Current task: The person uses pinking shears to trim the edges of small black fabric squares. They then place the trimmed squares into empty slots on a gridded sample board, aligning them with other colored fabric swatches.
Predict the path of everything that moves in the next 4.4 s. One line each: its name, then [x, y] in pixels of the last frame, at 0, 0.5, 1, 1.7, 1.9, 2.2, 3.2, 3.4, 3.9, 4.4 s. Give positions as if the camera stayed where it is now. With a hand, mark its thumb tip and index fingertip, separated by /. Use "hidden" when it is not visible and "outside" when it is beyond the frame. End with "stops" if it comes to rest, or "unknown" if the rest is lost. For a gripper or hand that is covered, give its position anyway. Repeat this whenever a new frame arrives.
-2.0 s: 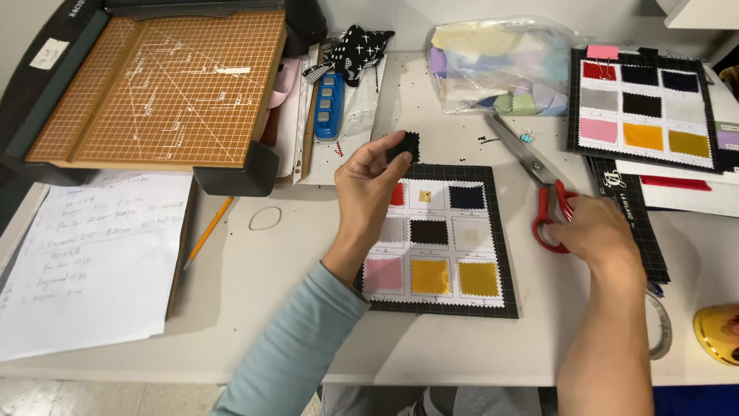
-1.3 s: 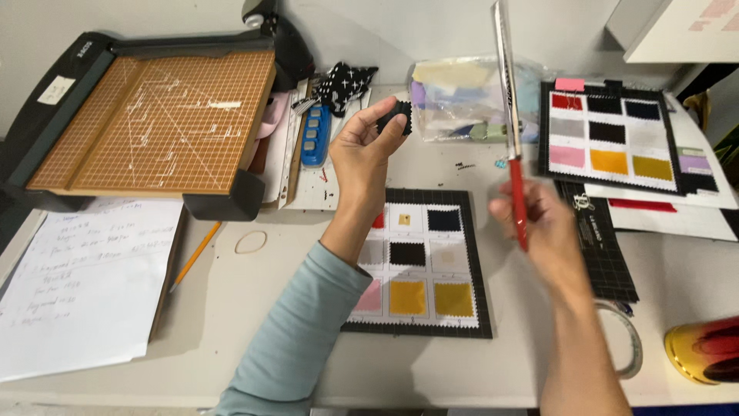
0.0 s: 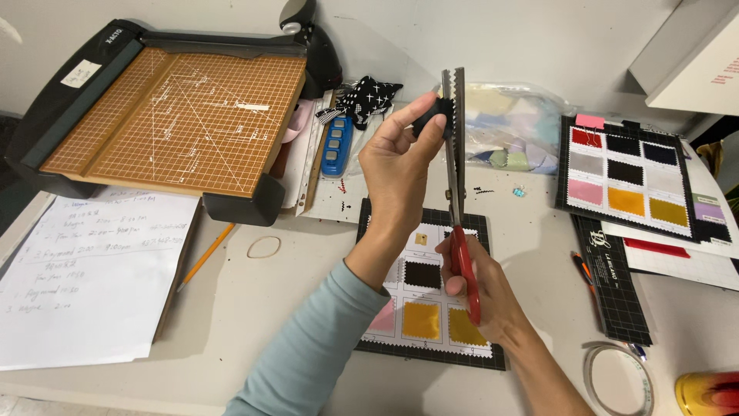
red-handled pinking shears: [456, 213] [454, 211] [454, 210] [452, 209] [452, 209] [452, 207] [522, 209] [531, 220] stops
small black fabric square: [435, 117] [432, 117] [431, 115] [430, 115] [429, 114] [428, 113] [432, 117] [441, 151] [427, 205] [429, 214]
left hand: [435, 119]/[420, 97] [435, 119]/[420, 97] [434, 118]/[419, 97] [433, 117]/[416, 94] [432, 117]/[415, 94] [434, 114]/[427, 93] [426, 124]/[424, 101] [438, 162]/[439, 138] [426, 215]/[422, 189] [424, 223]/[419, 195]
right hand: [449, 288]/[435, 253] [446, 284]/[434, 252] [442, 286]/[437, 257] [440, 283]/[436, 259] [435, 279]/[435, 257] [435, 271]/[440, 261] [507, 255]/[521, 250] [549, 273]/[543, 271] [532, 273]/[544, 251] [461, 215]/[472, 196]

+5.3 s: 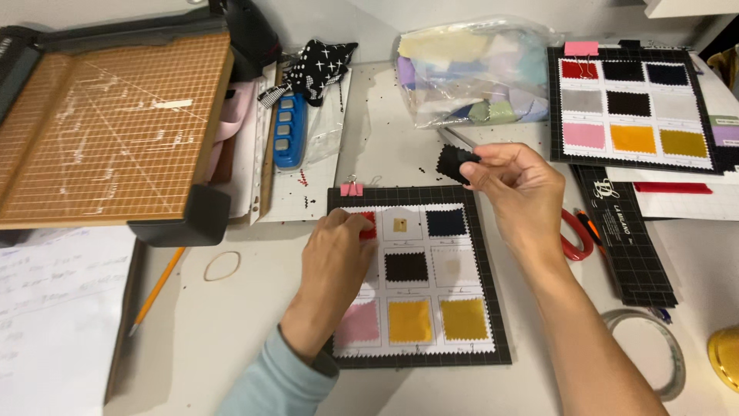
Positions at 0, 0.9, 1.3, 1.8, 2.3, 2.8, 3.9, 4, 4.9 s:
small black fabric square: [457, 163] [404, 212] [399, 221] stops
left hand: [370, 245]/[367, 231] [362, 248]/[361, 224] [387, 259]/[367, 224] [399, 260]/[383, 225] [400, 260]/[385, 226] [402, 262]/[386, 226] [427, 269]/[394, 222] [428, 269]/[398, 227] [406, 250]/[382, 215]
right hand: [462, 166]/[478, 152] [414, 217]/[417, 203] [410, 222]/[411, 205] [409, 224]/[409, 205] [407, 218]/[411, 204] [408, 218]/[411, 201] [418, 204]/[421, 191] [419, 203]/[421, 190] [434, 195]/[421, 188]

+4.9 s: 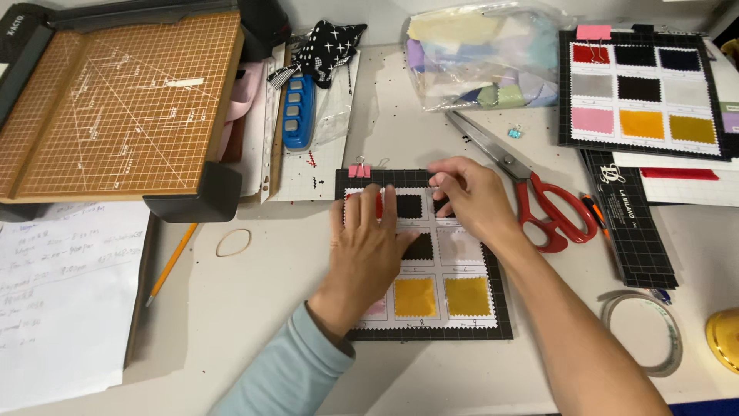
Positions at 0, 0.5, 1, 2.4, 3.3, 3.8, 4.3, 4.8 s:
small black fabric square: [408, 206] [408, 206] [406, 208] [408, 225] [407, 208] stops
left hand: [416, 230]/[393, 195] [405, 246]/[388, 213] [401, 252]/[388, 213] [407, 257]/[384, 217] [413, 256]/[399, 213] stops
right hand: [444, 177]/[431, 170] [441, 196]/[432, 179] [421, 202]/[424, 172] [419, 213]/[428, 211] [419, 203]/[427, 196] [418, 201]/[423, 189] [420, 203]/[425, 182] [419, 203]/[424, 181]

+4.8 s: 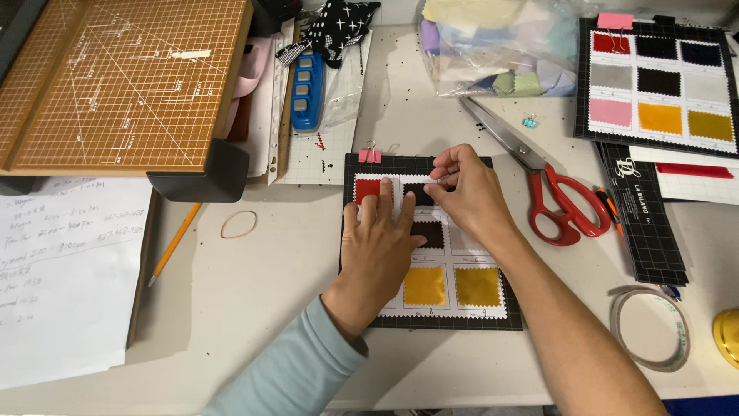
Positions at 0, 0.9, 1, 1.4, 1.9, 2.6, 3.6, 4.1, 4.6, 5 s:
left hand: [421, 239]/[412, 202] [424, 237]/[410, 202] [430, 237]/[411, 201] [455, 241]/[412, 196] [466, 239]/[421, 190] [382, 211]/[374, 179] [411, 231]/[394, 192] stops
right hand: [432, 189]/[437, 167] [431, 190]/[438, 166] [430, 190]/[439, 164] [454, 191]/[450, 184] [456, 188]/[449, 183] [452, 175]/[444, 174] [417, 192]/[413, 171] [418, 187]/[409, 180] [417, 187]/[413, 190] [428, 192]/[426, 202]

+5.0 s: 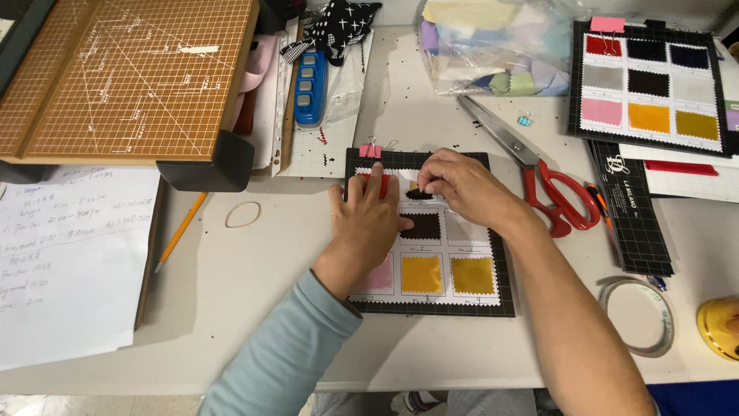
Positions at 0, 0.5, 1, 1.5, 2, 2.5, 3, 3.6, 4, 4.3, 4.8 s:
small black fabric square: [419, 193] [422, 193] [434, 176] [429, 184] [418, 168] [417, 164] [425, 175] [418, 166] [417, 180] stops
left hand: [410, 221]/[392, 185] [409, 221]/[392, 185] [418, 209]/[394, 171] [420, 183]/[416, 169] [410, 171]/[403, 167] [410, 171]/[412, 157] [422, 176]/[423, 167] [414, 179]/[412, 159] [396, 207]/[391, 172] [421, 221]/[407, 183] [429, 221]/[410, 186]
right hand: [427, 184]/[425, 194] [434, 189]/[434, 195] [435, 168]/[432, 168] [426, 176]/[427, 154] [432, 168]/[438, 160] [430, 170]/[448, 146] [437, 179]/[443, 154] [429, 172]/[426, 155] [427, 189]/[423, 171] [427, 190]/[419, 174] [427, 192]/[418, 175]

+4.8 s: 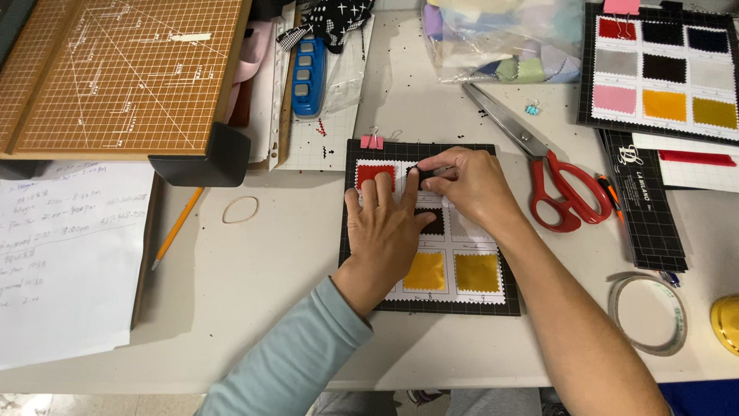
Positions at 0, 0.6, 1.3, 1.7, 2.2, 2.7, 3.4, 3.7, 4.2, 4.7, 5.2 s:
left hand: [431, 215]/[412, 178] [431, 214]/[410, 179] [429, 214]/[409, 182] [427, 215]/[407, 181] [427, 213]/[411, 179] [425, 209]/[412, 179] [423, 205]/[412, 178] [424, 202]/[415, 176] [451, 206]/[436, 178] [438, 205]/[427, 197] [428, 210]/[410, 193]
right hand: [430, 185]/[421, 168] [430, 184]/[419, 168] [432, 172]/[431, 161] [433, 171]/[435, 159] [434, 173]/[434, 159] [431, 173]/[433, 159] [447, 160]/[445, 147] [457, 162]/[451, 151] [462, 175]/[460, 165] [464, 179]/[459, 166] [462, 190]/[449, 175]

